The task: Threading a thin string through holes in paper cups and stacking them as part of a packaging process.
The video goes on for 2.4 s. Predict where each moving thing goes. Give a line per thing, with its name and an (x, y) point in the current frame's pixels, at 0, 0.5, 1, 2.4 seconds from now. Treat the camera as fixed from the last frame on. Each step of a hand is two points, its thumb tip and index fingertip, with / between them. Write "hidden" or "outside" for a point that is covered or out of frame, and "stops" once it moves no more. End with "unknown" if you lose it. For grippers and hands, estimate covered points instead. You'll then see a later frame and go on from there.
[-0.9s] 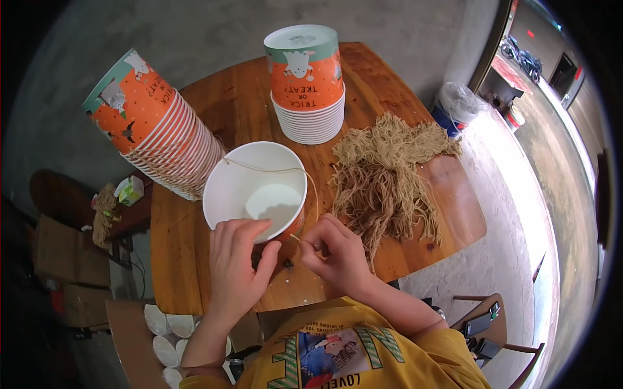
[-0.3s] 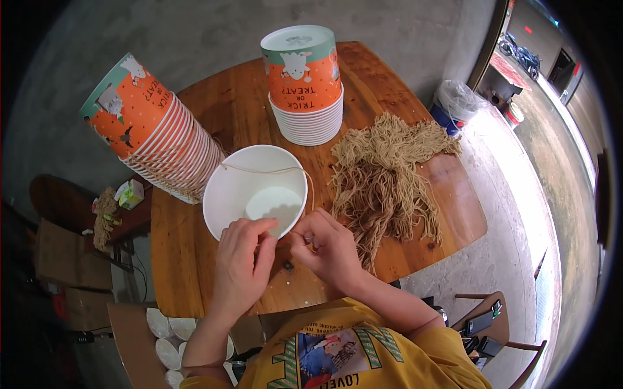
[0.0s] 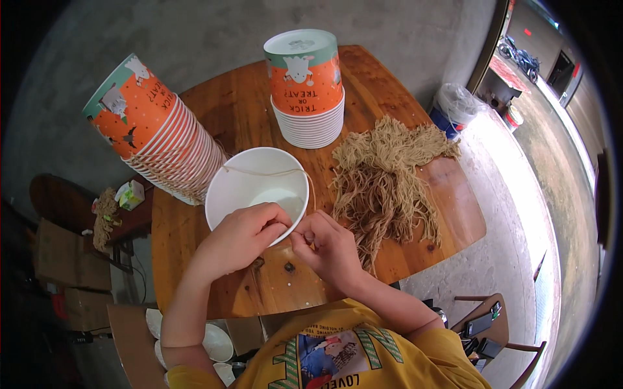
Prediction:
thin tan string: (304, 173) (301, 168) (302, 170) (251, 188)
left hand: (279, 224)/(283, 221) (282, 214)/(283, 209) (290, 219)/(293, 194) (298, 211)/(301, 213)
right hand: (296, 239)/(303, 233) (298, 222)/(301, 217) (296, 217)/(299, 214) (307, 206)/(302, 203)

